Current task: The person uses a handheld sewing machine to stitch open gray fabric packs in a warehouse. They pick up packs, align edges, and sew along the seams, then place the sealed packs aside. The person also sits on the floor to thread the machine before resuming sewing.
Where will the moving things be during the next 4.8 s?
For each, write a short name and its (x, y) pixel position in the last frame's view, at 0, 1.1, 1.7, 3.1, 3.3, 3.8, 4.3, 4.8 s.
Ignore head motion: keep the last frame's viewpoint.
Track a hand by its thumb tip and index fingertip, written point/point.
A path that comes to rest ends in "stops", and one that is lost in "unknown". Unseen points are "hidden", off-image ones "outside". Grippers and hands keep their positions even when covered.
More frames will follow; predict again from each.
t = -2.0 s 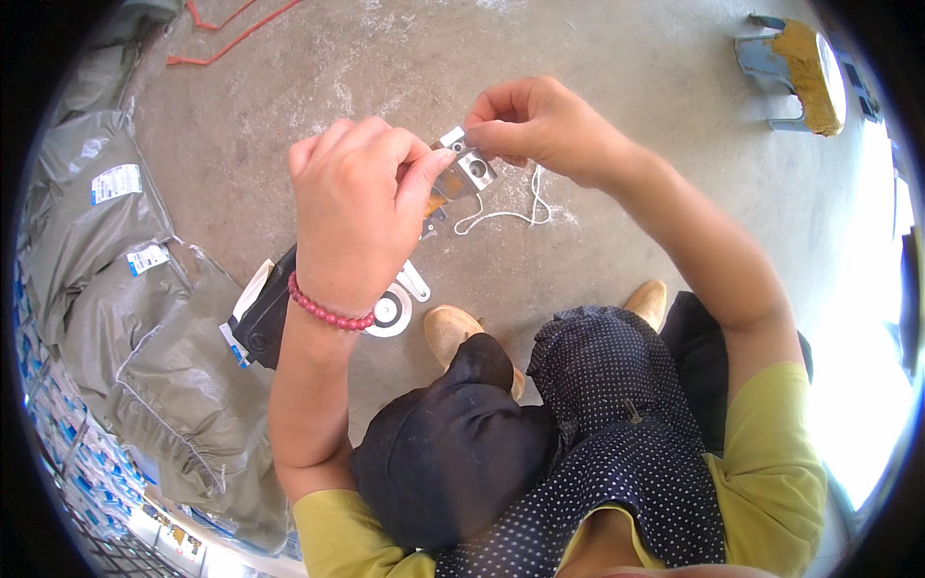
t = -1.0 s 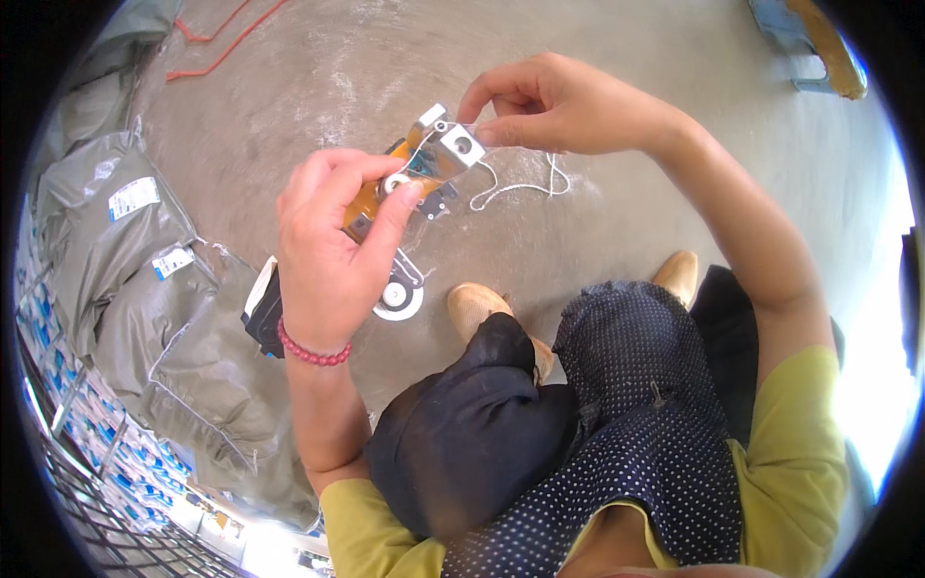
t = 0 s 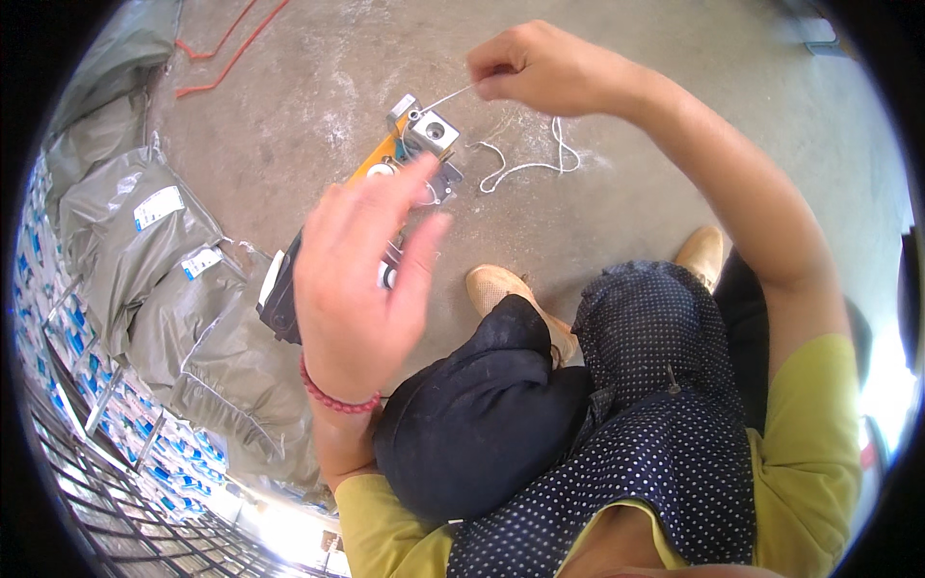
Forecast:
yellow and black handheld sewing machine: (370, 181) (369, 214) (332, 257) (350, 275) stops
white sewing thread: (448, 97) (470, 57) (400, 163) (425, 178) (385, 168) (433, 134) (418, 214) (407, 213)
left hand: (433, 232)/(431, 181) (381, 249)/(327, 194) (335, 313)/(273, 282) (336, 323)/(288, 295) (331, 323)/(288, 295) (333, 324)/(287, 295) (346, 338)/(289, 297) (342, 330)/(288, 298)
right hand: (490, 89)/(505, 88) (550, 31)/(549, 44) (555, 233)/(512, 291) (458, 127)/(455, 122) (429, 126)/(423, 121) (474, 32)/(464, 35) (420, 168)/(412, 167) (413, 178)/(410, 174)

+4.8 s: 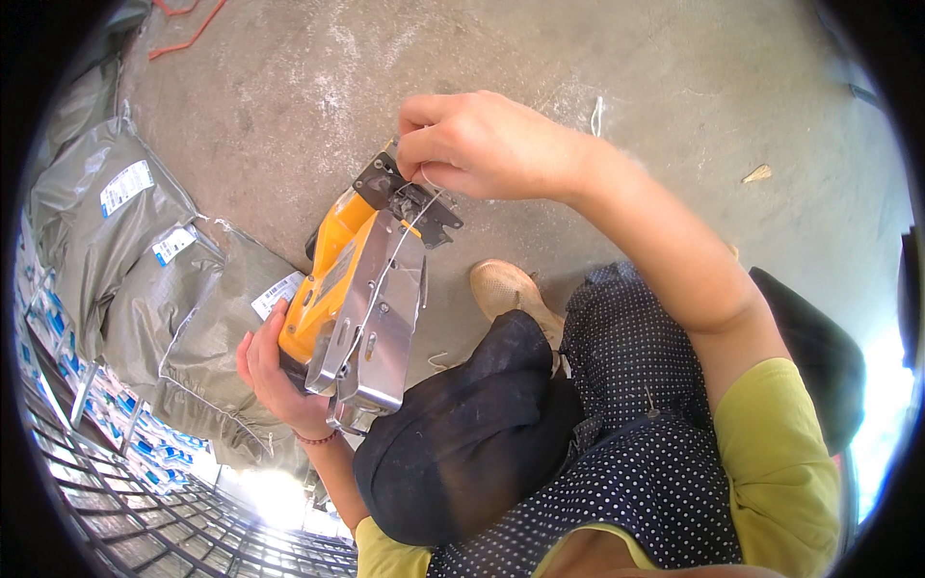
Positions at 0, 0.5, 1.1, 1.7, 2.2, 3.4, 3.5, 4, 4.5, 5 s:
white sewing thread: (419, 217) (420, 218) (426, 226) (426, 225) (425, 228) (426, 241) (419, 245) (417, 258) (411, 216) (428, 224)
left hand: (340, 354)/(273, 316) (332, 345)/(274, 315) (323, 345)/(274, 316) (342, 353)/(272, 318) (333, 349)/(273, 316) (339, 354)/(275, 317) (347, 355)/(276, 316) (339, 348)/(281, 316) (343, 350)/(279, 316) (338, 361)/(276, 314)
right hand: (429, 172)/(426, 167) (425, 177)/(419, 172) (430, 171)/(424, 170) (429, 172)/(423, 168) (417, 182)/(412, 178) (406, 174)/(390, 175) (389, 175)/(377, 175) (382, 204)/(375, 202) (348, 218)/(349, 208) (352, 267)/(352, 273)

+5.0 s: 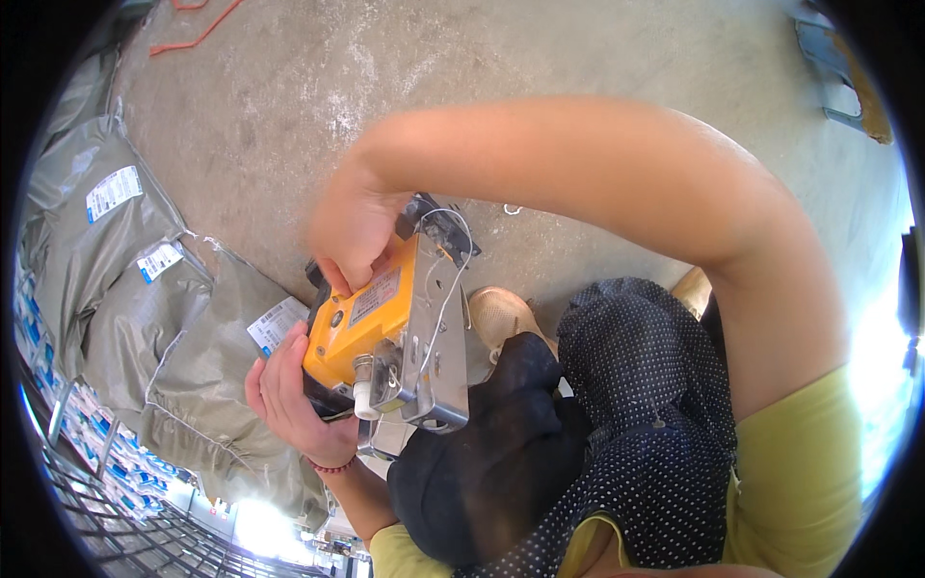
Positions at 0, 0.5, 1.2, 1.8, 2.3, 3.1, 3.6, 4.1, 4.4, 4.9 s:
yellow and black handheld sewing machine: (376, 321) (320, 312) (313, 248) (290, 248) (336, 205) (871, 425) (862, 252) hidden hidden outside
white sewing thread: (465, 253) (363, 222) (371, 191) (335, 193) hidden hidden hidden hidden hidden hidden
small stitched gray fabric pack: (188, 361) (188, 361) (188, 361) (188, 361) (188, 361) (188, 361) (271, 332) (453, 570) (425, 577) (341, 482)
left hand: (367, 389)/(295, 342) (344, 347)/(262, 324) (343, 291)/(248, 278) (298, 260)/(212, 223) (323, 207)/(238, 219) (368, 544)/(330, 525) (278, 424)/(277, 408) outside outside (314, 572)/(307, 558)
right hand: (373, 294)/(370, 301) (313, 171)/(325, 161) (410, 198)/(412, 191) (420, 348)/(372, 314) (377, 288)/(348, 242) (848, 467)/(854, 423) unknown

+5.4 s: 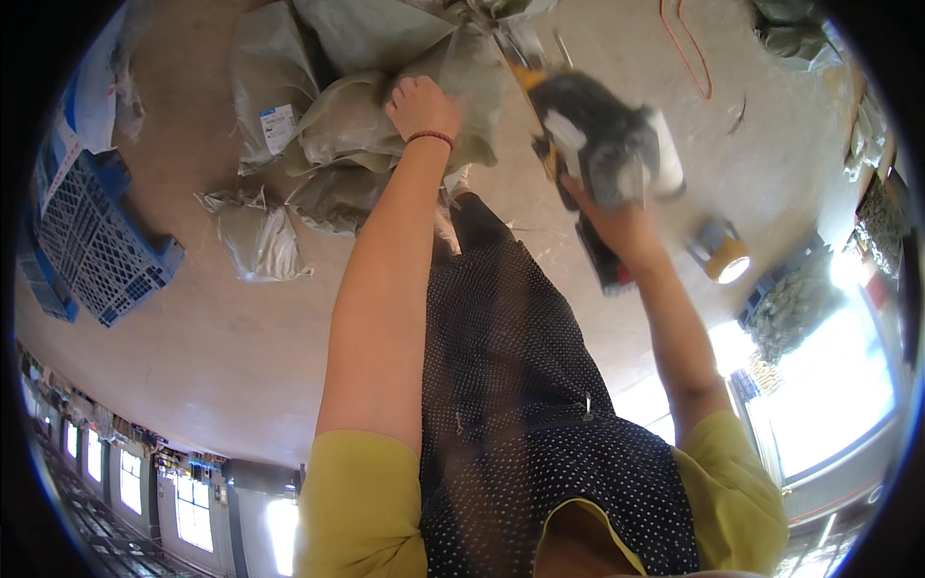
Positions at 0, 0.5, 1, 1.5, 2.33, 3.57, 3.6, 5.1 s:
yellow and black handheld sewing machine: (596, 144) (428, 44) (399, 76) (394, 106) (471, 167) (566, 196) (569, 197) (433, 124)
gray fabric pack: (462, 94) (466, 116) (455, 123) (444, 144) (446, 179) (449, 100) (449, 100) hidden
gray fabric pack: (347, 123) (347, 123) (347, 123) (347, 123) (347, 123) (351, 123) (353, 124) (331, 138)
left hand: (451, 92)/(429, 85) (447, 80)/(441, 83) (430, 90)/(420, 81) (451, 180)/(445, 155) (433, 171)/(435, 164) (365, 158)/(368, 148) (358, 165)/(361, 156) (377, 143)/(380, 136)
right hand: (563, 185)/(589, 154) (452, 65)/(460, 39) (421, 83)/(412, 61) (417, 135)/(421, 115) (495, 190)/(500, 187) (560, 240)/(569, 227) (561, 243)/(569, 230) (395, 145)/(422, 152)

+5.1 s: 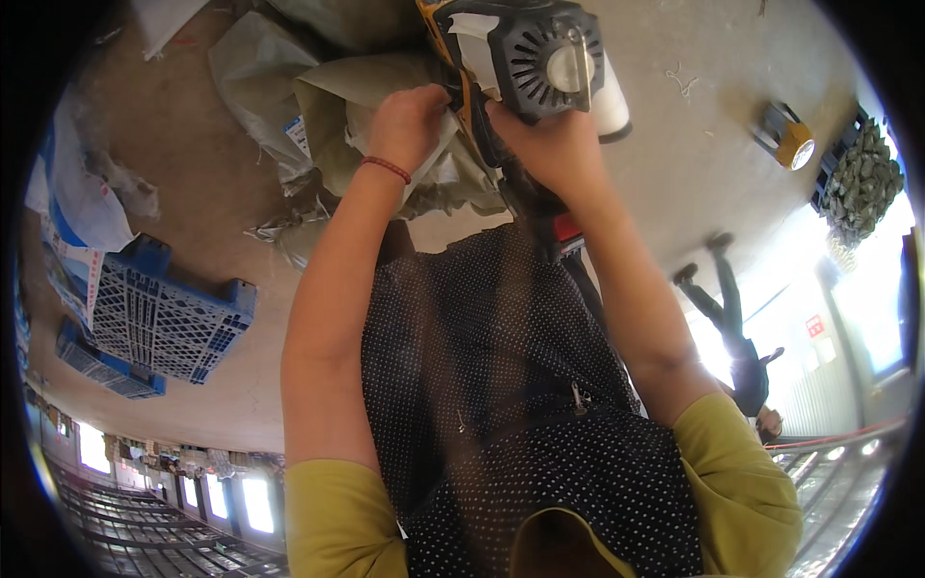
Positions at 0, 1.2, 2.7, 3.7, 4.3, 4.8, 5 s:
yellow and black handheld sewing machine: (520, 72) (409, 98) (704, 259) hidden hidden hidden hidden
gray fabric pack: (390, 123) (347, 144) (572, 70) hidden hidden hidden hidden
left hand: (440, 111)/(441, 103) (364, 139)/(373, 127) (267, 354)/(261, 351) unknown
right hand: (486, 108)/(515, 108) (410, 131)/(416, 132) (681, 279)/(684, 266) (824, 208)/(817, 203) unknown

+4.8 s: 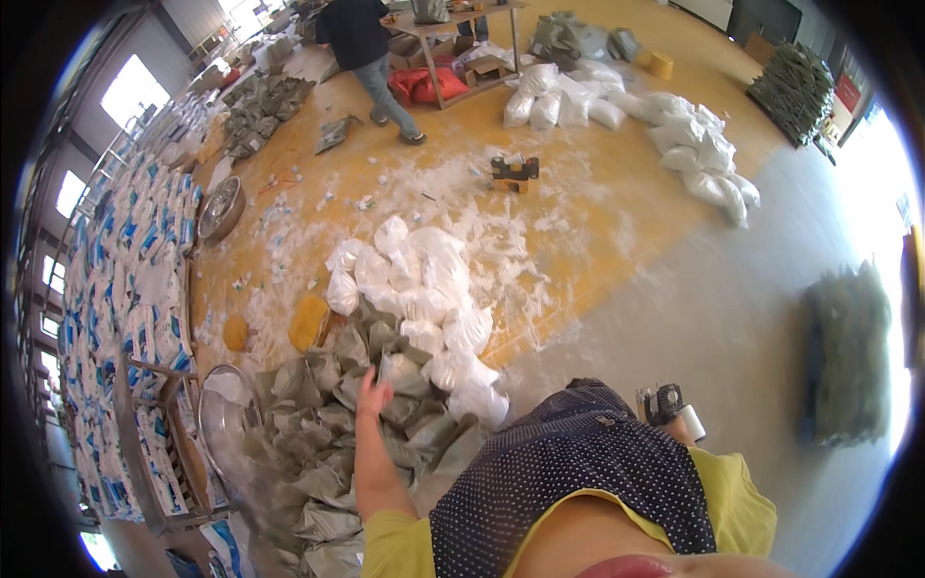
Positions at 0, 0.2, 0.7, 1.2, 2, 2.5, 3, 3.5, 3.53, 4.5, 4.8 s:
yellow and black handheld sewing machine: (665, 406) (643, 322) (554, 169) (480, 57) outside outside stops
large gray fabric pack: (429, 10) (429, 10) (429, 10) (429, 10) (429, 10) (422, 5) (413, 3) (412, 26) (410, 24) (404, 12) (404, 12)
left hand: (382, 385)/(372, 372) (385, 227)/(361, 206) (386, 319)/(386, 324) (311, 105)/(311, 106) outside outside outside (384, 33)/(385, 32) (382, 30)/(382, 29) (368, 16)/(370, 18) (373, 5)/(377, 7)
right hand: (654, 434)/(663, 428) (636, 349)/(644, 344) (557, 183)/(562, 181) (479, 61)/(485, 60) (456, 1)/outside outside outside (409, 23)/(413, 24) (408, 21)/(411, 22) (368, 14)/(369, 10) (374, 6)/(375, 3)

